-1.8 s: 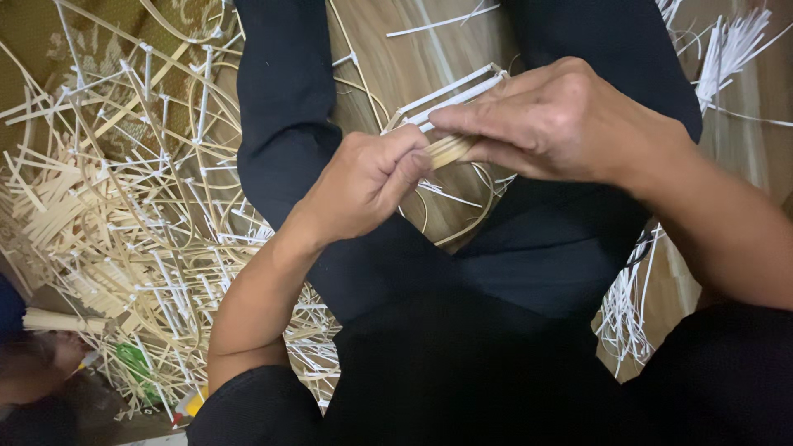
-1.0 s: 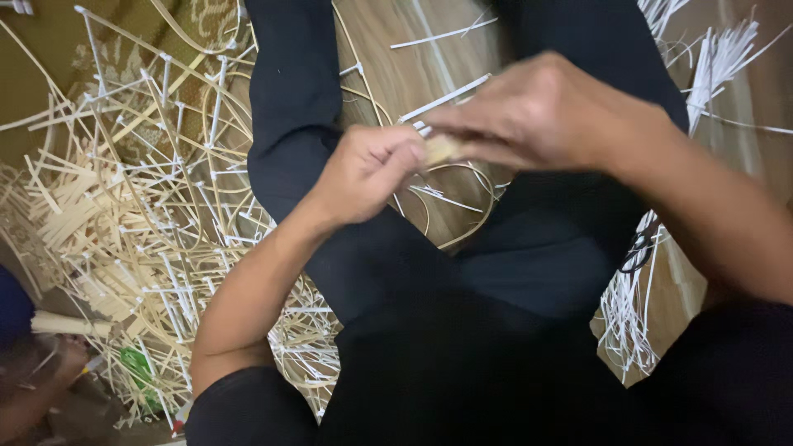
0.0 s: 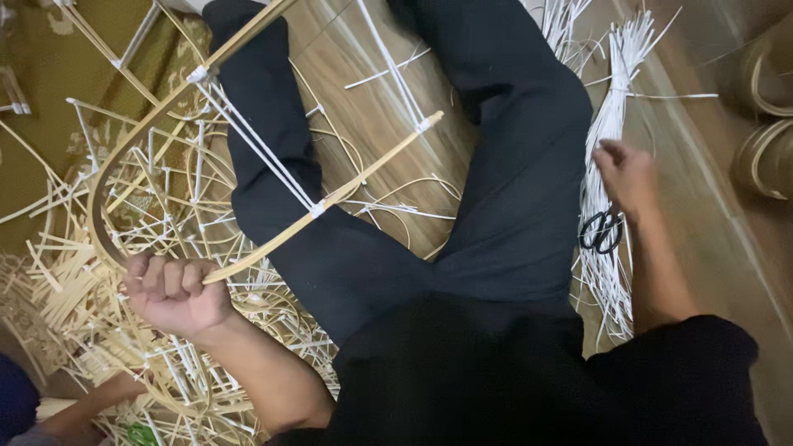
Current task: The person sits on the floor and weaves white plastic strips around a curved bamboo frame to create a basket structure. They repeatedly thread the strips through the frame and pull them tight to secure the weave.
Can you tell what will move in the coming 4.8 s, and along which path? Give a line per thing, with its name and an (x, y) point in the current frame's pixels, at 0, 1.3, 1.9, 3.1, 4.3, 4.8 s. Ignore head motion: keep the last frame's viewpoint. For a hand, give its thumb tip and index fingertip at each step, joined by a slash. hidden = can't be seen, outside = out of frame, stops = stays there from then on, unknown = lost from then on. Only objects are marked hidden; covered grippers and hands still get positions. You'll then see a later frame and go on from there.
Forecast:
stack of U-shaped bamboo frames with white crossbars: (254, 155) (284, 163) (231, 156) (228, 191) (209, 187) (346, 191)
left hand: (125, 269)/(136, 281) (139, 294)/(156, 310) (134, 306)/(149, 323) (143, 312)/(159, 334) (160, 318)/(168, 335) (223, 251)/(230, 246)
right hand: (596, 151)/(602, 141) (468, 147)/(477, 94) (446, 126)/(452, 68) (440, 173)/(445, 144) (362, 140)/(354, 138) (399, 98)/(387, 100)

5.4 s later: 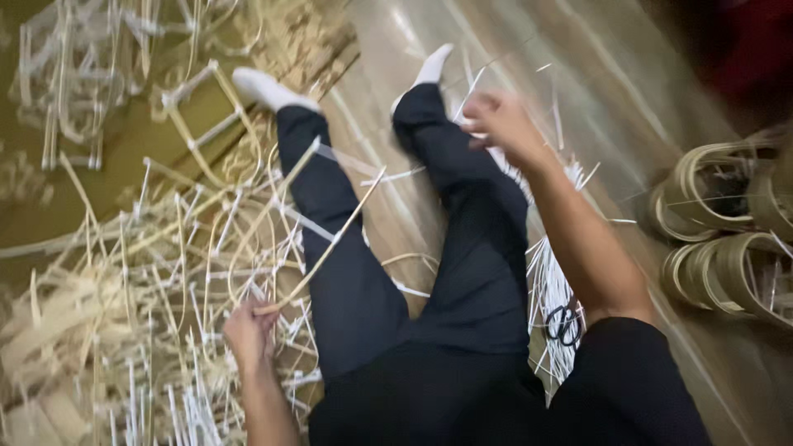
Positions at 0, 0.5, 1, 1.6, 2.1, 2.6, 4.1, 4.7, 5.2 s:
stack of U-shaped bamboo frames with white crossbars: (377, 225) (395, 188) (330, 214) (331, 209) (331, 215) (339, 236) (343, 281) (409, 168) (400, 180)
U-shaped bamboo frame with white crossbars: hidden hidden hidden hidden hidden hidden (176, 282) (233, 231) (268, 229)
left hand: (248, 301)/(256, 300) (320, 286)/(316, 273) (330, 295)/(316, 283) (232, 412)/(226, 422) (215, 403)/(212, 397) outside (91, 292)/(107, 279) (137, 267)/(140, 249) (189, 254)/(196, 235)
right hand: (467, 110)/(469, 104) (323, 295)/(315, 270) (321, 291)/(315, 271) (361, 259)/(363, 250) (378, 260)/(374, 249) (385, 256)/(377, 248) (356, 299)/(340, 287) (407, 264)/(396, 251) (402, 275)/(390, 268)

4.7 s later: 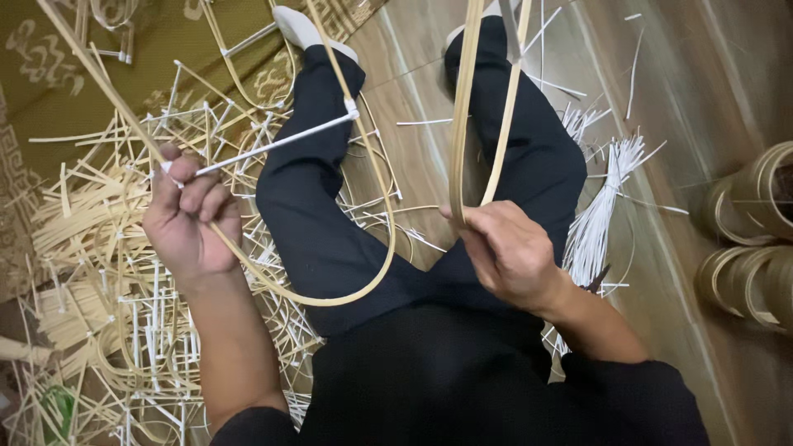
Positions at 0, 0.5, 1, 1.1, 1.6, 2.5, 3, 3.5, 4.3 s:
stack of U-shaped bamboo frames with white crossbars: (487, 111) (468, 124) (390, 128) (383, 128) (446, 131) (573, 133) (523, 123) (506, 114) (431, 107)
U-shaped bamboo frame with white crossbars: (266, 149) (305, 154) (341, 159) (350, 154) (384, 167) (370, 178) (367, 200) (368, 178) (168, 185)
left hand: (161, 170)/(166, 150) (217, 166)/(226, 146) (320, 171)/(320, 134) (326, 169)/(327, 135) (317, 174)/(330, 157) (288, 188)/(295, 174) (296, 200)/(302, 183) (292, 185)/(302, 172) (225, 205)/(224, 207)
right hand: (456, 225)/(450, 208) (445, 235)/(436, 225) (393, 261)/(387, 246) (389, 265)/(384, 249) (410, 254)/(409, 239) (503, 207)/(505, 198) (481, 199)/(482, 185) (477, 199)/(473, 184) (447, 215)/(438, 202)

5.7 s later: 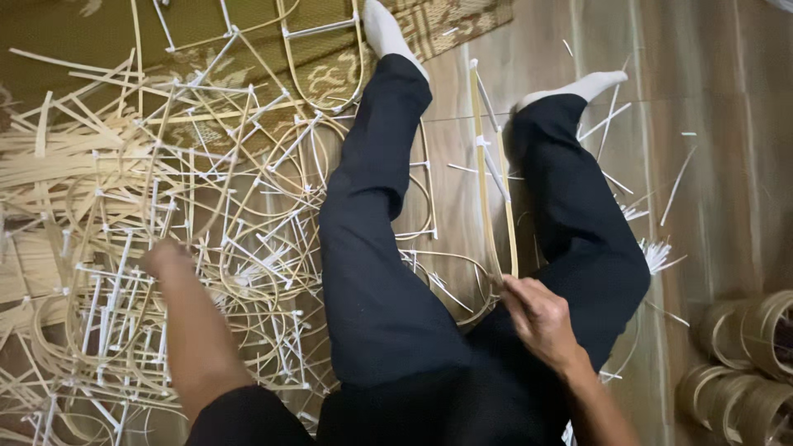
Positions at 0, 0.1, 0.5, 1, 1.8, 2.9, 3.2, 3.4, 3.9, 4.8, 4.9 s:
stack of U-shaped bamboo frames with white crossbars: (493, 180) (498, 169) (523, 146) (543, 209) (477, 199) (465, 190) (471, 189) (457, 185) (258, 238) (265, 243) (263, 243)
U-shaped bamboo frame with white crossbars: (174, 180) (174, 165) (266, 111) (509, 217) hidden hidden hidden hidden hidden hidden hidden
U-shaped bamboo frame with white crossbars: hidden hidden hidden hidden hidden (94, 296) (97, 281) (61, 286) (52, 295) (38, 299) (35, 298)
left hand: (163, 226)/(156, 232) (147, 213)/(144, 209) (289, 197)/(286, 187) (504, 269)/(506, 234) (472, 277)/(463, 255) (88, 338)/(61, 336) (36, 358)/(31, 363) outside outside outside outside
right hand: (502, 291)/(501, 273) (508, 289)/(507, 271) (514, 273)/(509, 250) (514, 257)/(509, 232) (480, 256)/(486, 230) (486, 261)/(486, 248) (494, 267)/(494, 254) (483, 270)/(484, 254) (318, 299)/(306, 279) (308, 330)/(289, 303) (305, 332)/(285, 306)

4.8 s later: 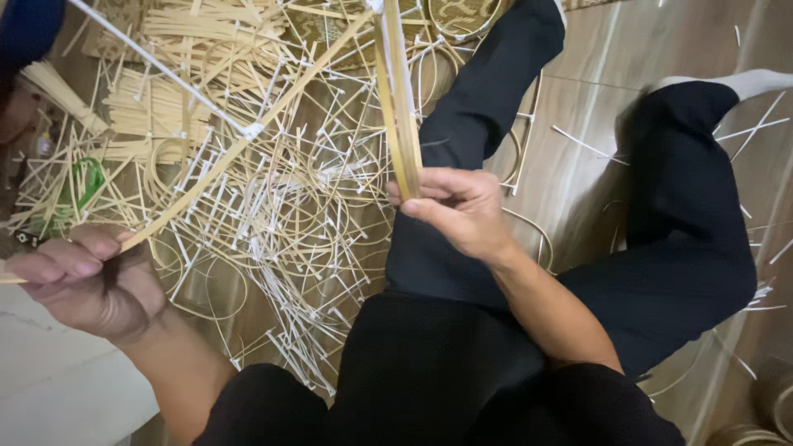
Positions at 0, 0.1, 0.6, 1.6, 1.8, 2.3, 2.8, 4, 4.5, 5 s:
stack of U-shaped bamboo frames with white crossbars: (399, 105) (397, 104) (373, 131) (477, 116) (483, 120) (488, 116) (506, 123) (676, 174) (700, 218) (640, 205)
U-shaped bamboo frame with white crossbars: (186, 105) (184, 104) (179, 102) (348, 80) (392, 69) (477, 74) (532, 101) hidden hidden hidden
left hand: (66, 268)/(62, 274) (66, 270)/(63, 273) (93, 256)/(80, 266) (414, 234)/(432, 214) (446, 240)/(470, 217) (501, 254)/(528, 234) (536, 268)/(565, 249) (659, 296)/(665, 277) (651, 193)/(637, 213) (610, 186)/(589, 201)
right hand: (409, 207)/(400, 175) (405, 208)/(395, 177) (376, 242)/(365, 221) (489, 201)/(485, 181) (531, 205)/(522, 180) (591, 223)/(579, 194) (629, 247)/(623, 216) (791, 291)/(759, 238) (750, 218)/(778, 220) (677, 202)/(690, 189)

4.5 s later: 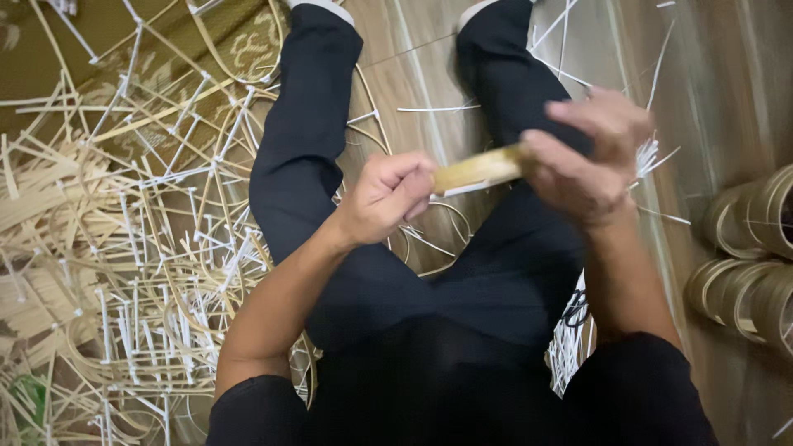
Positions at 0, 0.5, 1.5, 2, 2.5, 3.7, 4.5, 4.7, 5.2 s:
stack of U-shaped bamboo frames with white crossbars: (477, 171) (445, 176) (433, 161) (425, 163) (380, 179) (410, 169) (435, 148) (429, 131) (436, 166)
left hand: (427, 174)/(437, 191) (413, 175)/(411, 193) (425, 172)/(417, 185) (419, 174)/(410, 182) (371, 196)/(362, 205) (394, 177)/(384, 191) (419, 151)/(416, 160) (415, 125)/(410, 139) (421, 175)/(416, 186)
right hand: (513, 147)/(523, 143) (469, 157)/(465, 145) (451, 154)/(441, 145) (445, 163)/(433, 158) (398, 189)/(389, 183) (440, 187)/(426, 166) (449, 160)/(434, 134) (448, 137)/(434, 115) (451, 187)/(437, 164)

